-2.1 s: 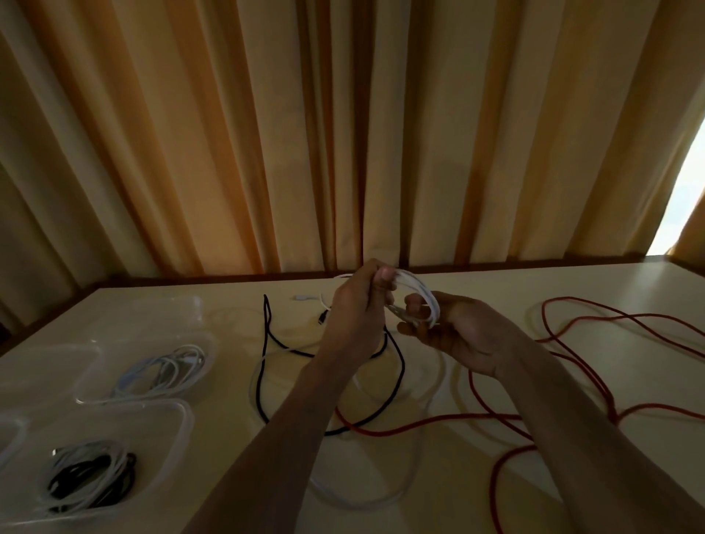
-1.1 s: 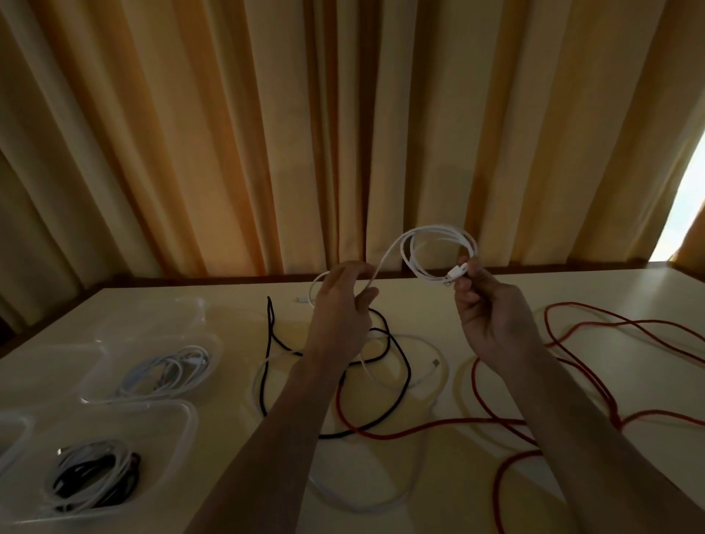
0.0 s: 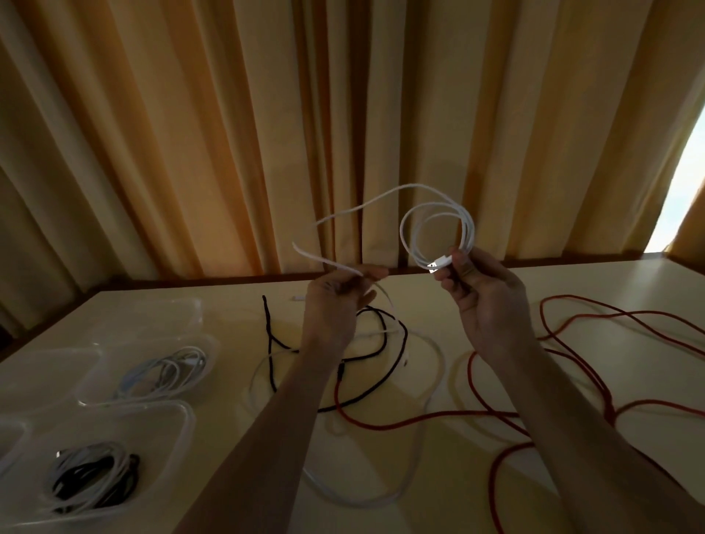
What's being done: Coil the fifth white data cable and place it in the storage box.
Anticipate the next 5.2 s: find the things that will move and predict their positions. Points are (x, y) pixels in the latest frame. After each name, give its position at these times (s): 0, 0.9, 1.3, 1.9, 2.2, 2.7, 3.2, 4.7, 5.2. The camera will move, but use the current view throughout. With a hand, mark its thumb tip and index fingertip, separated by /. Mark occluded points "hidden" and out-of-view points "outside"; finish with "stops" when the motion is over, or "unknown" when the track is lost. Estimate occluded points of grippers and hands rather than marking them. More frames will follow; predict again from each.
white data cable: (430, 233) (449, 227) (434, 241) (426, 261) (398, 290) (394, 276) (371, 277) (405, 309) (363, 291)
left hand: (365, 283)/(383, 275) (331, 237)/(343, 220) (367, 272)/(373, 271) (358, 242)/(359, 220) (376, 262)/(381, 234) (362, 252)/(383, 271) (336, 241)/(346, 274) (396, 299)/(378, 328) (349, 259)/(374, 289)
right hand: (459, 256)/(447, 253) (470, 251)/(462, 247) (450, 260)/(446, 257) (430, 272)/(428, 278) (416, 296)/(411, 303) (423, 278)/(412, 278) (398, 285)/(383, 279) (481, 252)/(480, 251) (408, 289)/(407, 288)

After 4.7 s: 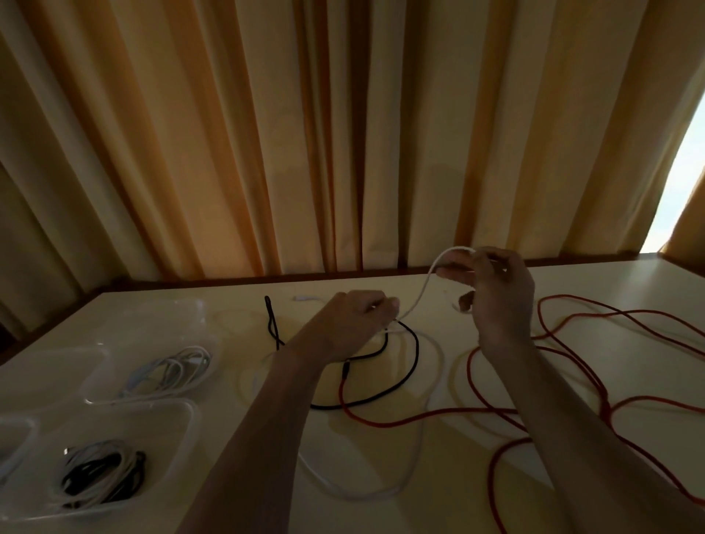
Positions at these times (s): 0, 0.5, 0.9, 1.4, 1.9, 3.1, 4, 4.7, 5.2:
white data cable: (405, 308) (364, 291) (360, 289) (357, 276) (375, 269) (391, 296) (391, 303) (394, 315) (397, 326)
left hand: (396, 299)/(379, 328) (350, 260)/(375, 289) (342, 265)/(353, 274) (324, 252)/(336, 273) (339, 248)/(355, 276) (364, 265)/(376, 288) (367, 271)/(386, 287) (372, 271)/(381, 295) (388, 279)/(382, 307)
right hand: (480, 253)/(478, 251) (409, 289)/(408, 288) (389, 344)/(389, 339) (391, 318)/(385, 309) (401, 283)/(399, 285) (406, 319)/(384, 312) (394, 282)/(399, 274) (411, 280)/(395, 287) (410, 303)/(401, 290)

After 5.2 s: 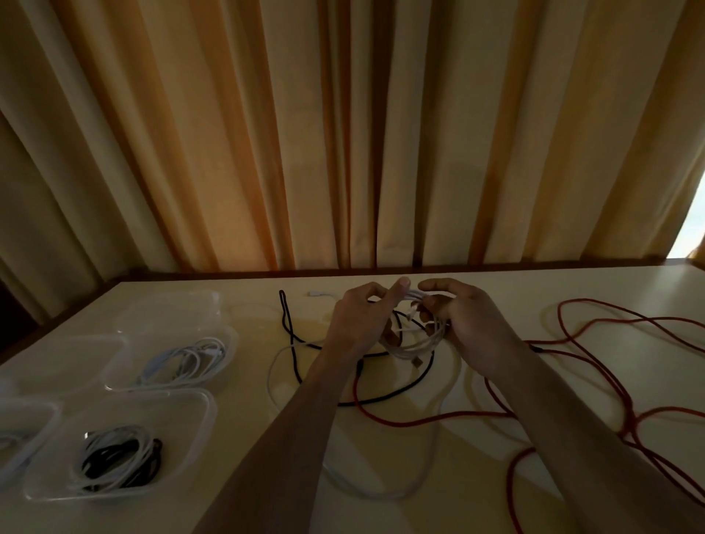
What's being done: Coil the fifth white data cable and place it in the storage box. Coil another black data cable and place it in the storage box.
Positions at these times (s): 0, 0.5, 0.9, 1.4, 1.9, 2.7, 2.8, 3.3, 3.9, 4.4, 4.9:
white data cable: (414, 325) (418, 317) (357, 313) (128, 361) (72, 405) (77, 416) (76, 416) (51, 426) (20, 437) stops
black data cable: (366, 355) (366, 355) (366, 355) (366, 355) (366, 355) (366, 355) (366, 355) (366, 355) (366, 355) (376, 334) (390, 342)
left hand: (406, 276)/(398, 305) (408, 292)/(414, 275) (346, 285)/(337, 268) outside outside outside outside outside/(19, 362) (335, 341)/(348, 328) (370, 299)/(370, 284) (402, 308)/(408, 303)
right hand: (427, 302)/(418, 288) (427, 290)/(412, 287) (369, 299)/(365, 298) (46, 360)/(49, 344) outside outside outside/(0, 425) (31, 399)/(26, 383) (396, 324)/(387, 323) (439, 297)/(429, 287) (415, 302)/(417, 278)

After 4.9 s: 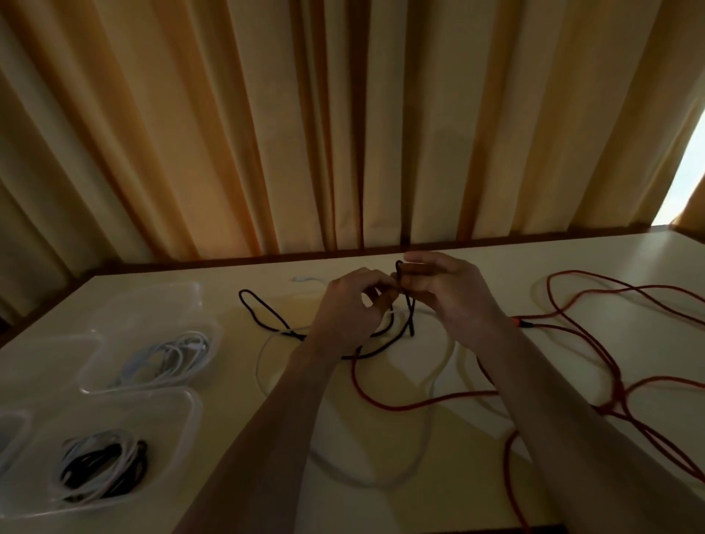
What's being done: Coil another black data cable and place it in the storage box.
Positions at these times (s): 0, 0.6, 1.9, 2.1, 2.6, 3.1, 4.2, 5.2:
black data cable: (380, 325) (378, 299) (369, 291) (369, 290) (406, 253) (376, 268) (406, 273) (380, 269)
left hand: (391, 290)/(397, 285) (382, 308)/(384, 299) (355, 258)/(367, 258) (354, 260)/(367, 256) (373, 264)/(387, 264) (352, 254)/(381, 254) (376, 280)/(374, 286) (356, 264)/(377, 262)
right hand: (404, 283)/(405, 258) (412, 281)/(405, 247) (393, 271)/(387, 260) (391, 276)/(389, 263) (429, 254)/(427, 251) (377, 284)/(380, 295) (417, 256)/(417, 240) (404, 264)/(407, 252)

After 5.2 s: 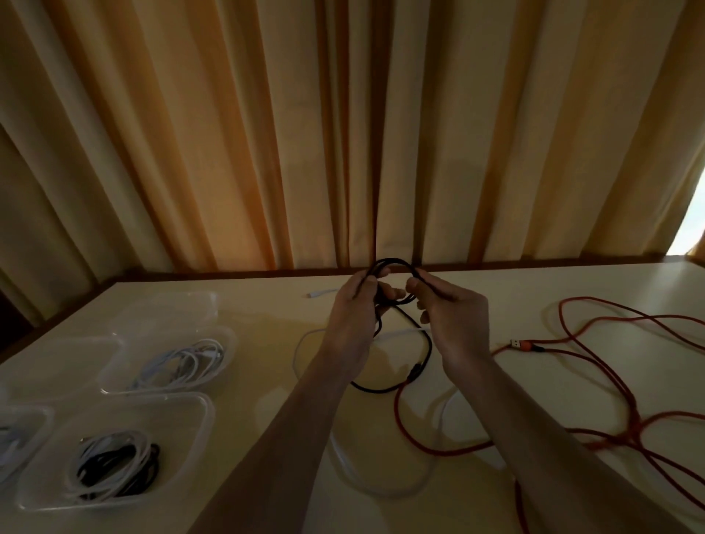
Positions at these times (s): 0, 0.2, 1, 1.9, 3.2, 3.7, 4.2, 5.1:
black data cable: (392, 286) (378, 287) (400, 276) (368, 277) (346, 267) (353, 274) (383, 290) (396, 304)
white data cable: (430, 468) (430, 468) (430, 468) (430, 468) (430, 468) (431, 435) (434, 435) (434, 441)
left hand: (369, 280)/(390, 279) (357, 266)/(366, 288) (373, 281)/(376, 293) (345, 268)/(361, 270) (326, 264)/(344, 271) (330, 264)/(351, 273) (356, 271)/(372, 287) (381, 280)/(396, 287)
right hand: (416, 282)/(420, 270) (401, 289)/(393, 285) (419, 278)/(419, 277) (377, 289)/(394, 272) (370, 318)/(374, 323) (403, 288)/(398, 285) (416, 293)/(411, 260) (420, 264)/(415, 249)

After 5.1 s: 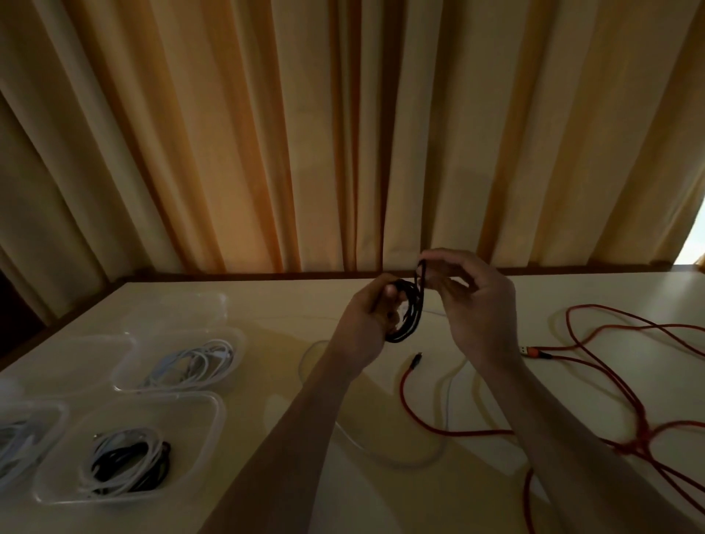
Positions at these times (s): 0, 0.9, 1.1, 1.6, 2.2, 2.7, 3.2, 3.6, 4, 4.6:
black data cable: (405, 308) (428, 295) (427, 295) (411, 307) (418, 321) (417, 326) (432, 313) (427, 317) (432, 302) (415, 315)
left hand: (390, 284)/(405, 292) (383, 300)/(379, 267) (386, 295)/(378, 265) (359, 293)/(361, 280) (372, 280)/(366, 274) (380, 307)/(402, 284) (368, 297)/(387, 296) (366, 298)/(368, 277) (402, 277)/(395, 244) (401, 284)/(423, 298)
right hand: (430, 270)/(425, 255) (447, 275)/(438, 258) (446, 279)/(435, 259) (427, 289)/(411, 275) (433, 296)/(415, 283) (432, 312)/(404, 303) (446, 295)/(428, 288) (437, 298)/(431, 271) (446, 279)/(420, 262) (431, 282)/(410, 259)

